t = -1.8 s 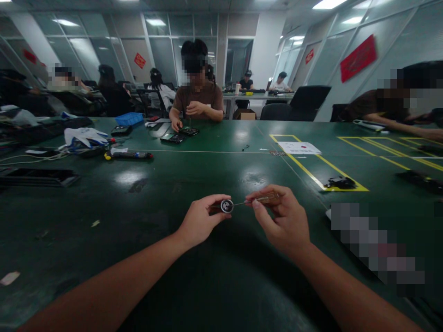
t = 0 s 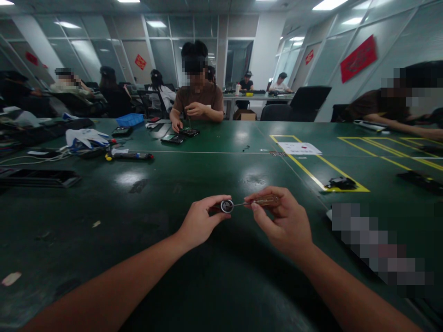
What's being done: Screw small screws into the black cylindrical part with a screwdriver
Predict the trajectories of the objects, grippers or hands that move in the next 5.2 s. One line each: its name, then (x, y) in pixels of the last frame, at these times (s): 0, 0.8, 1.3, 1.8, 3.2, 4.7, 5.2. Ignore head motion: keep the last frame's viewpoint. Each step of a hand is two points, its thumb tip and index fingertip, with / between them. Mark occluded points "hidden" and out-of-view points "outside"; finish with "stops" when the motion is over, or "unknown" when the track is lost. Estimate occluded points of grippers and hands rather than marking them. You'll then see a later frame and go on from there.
right hand: (253, 205)/(257, 194) (251, 205)/(255, 196) (256, 194)/(262, 189) (254, 197)/(260, 190) (253, 204)/(259, 194) (253, 193)/(260, 189) (244, 206)/(240, 202)

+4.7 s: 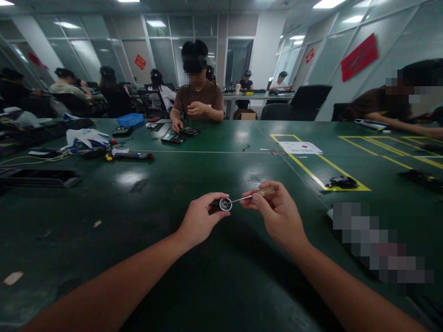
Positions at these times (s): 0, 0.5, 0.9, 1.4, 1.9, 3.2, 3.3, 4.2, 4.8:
small screwdriver with clear yellow handle: (255, 195) (252, 203) (255, 207) (255, 198) (258, 204) (257, 207) (257, 207) (254, 209) (257, 204)
right hand: (253, 192)/(260, 188) (244, 205)/(240, 201) (240, 206)/(233, 207) (242, 197)/(237, 200) (244, 202)/(238, 204) (243, 204)/(235, 205) (243, 205)/(235, 206) (240, 207)/(233, 209) (241, 201)/(238, 201)

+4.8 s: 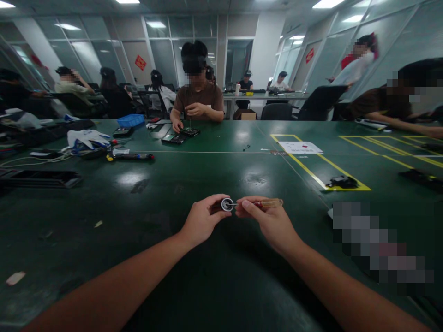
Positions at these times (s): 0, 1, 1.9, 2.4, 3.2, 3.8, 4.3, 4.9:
small screwdriver with clear yellow handle: (258, 204) (258, 208) (254, 210) (256, 209) (258, 204) (257, 206) (257, 202) (255, 215)
right hand: (242, 201)/(239, 201) (242, 205)/(237, 208) (236, 208)/(232, 210) (240, 207)/(236, 207) (238, 203)/(242, 206) (239, 205)/(240, 208) (238, 203)/(243, 204) (240, 211)/(237, 214)

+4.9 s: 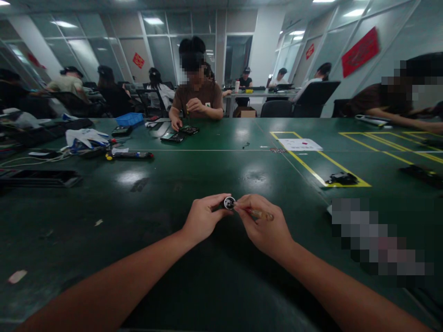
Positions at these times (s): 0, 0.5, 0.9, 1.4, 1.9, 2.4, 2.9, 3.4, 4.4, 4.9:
small screwdriver with clear yellow handle: (254, 212) (258, 198) (260, 198) (262, 201) (262, 207) (258, 210) (258, 210) (258, 210) (259, 204) (260, 203)
right hand: (239, 208)/(237, 211) (239, 199)/(243, 200) (239, 198)/(243, 200) (242, 200)/(243, 201) (243, 204)/(242, 207) (240, 207)/(239, 210) (241, 206)/(239, 208) (240, 207)/(238, 209) (239, 203)/(240, 204) (239, 202)/(241, 203)

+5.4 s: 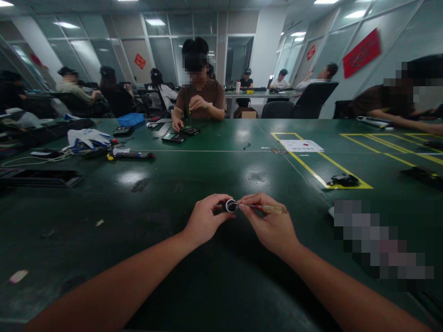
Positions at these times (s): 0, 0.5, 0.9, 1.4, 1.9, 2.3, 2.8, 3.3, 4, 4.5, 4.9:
small screwdriver with clear yellow handle: (262, 207) (262, 206) (263, 204) (263, 204) (264, 202) (263, 197) (263, 201) stops
right hand: (242, 205)/(242, 207) (242, 204)/(243, 206) (243, 204)/(245, 205) (243, 204)/(244, 205) (243, 202)/(246, 204) (244, 200)/(249, 201) (243, 201)/(247, 203) (242, 204)/(246, 206) (244, 203)/(245, 203) stops

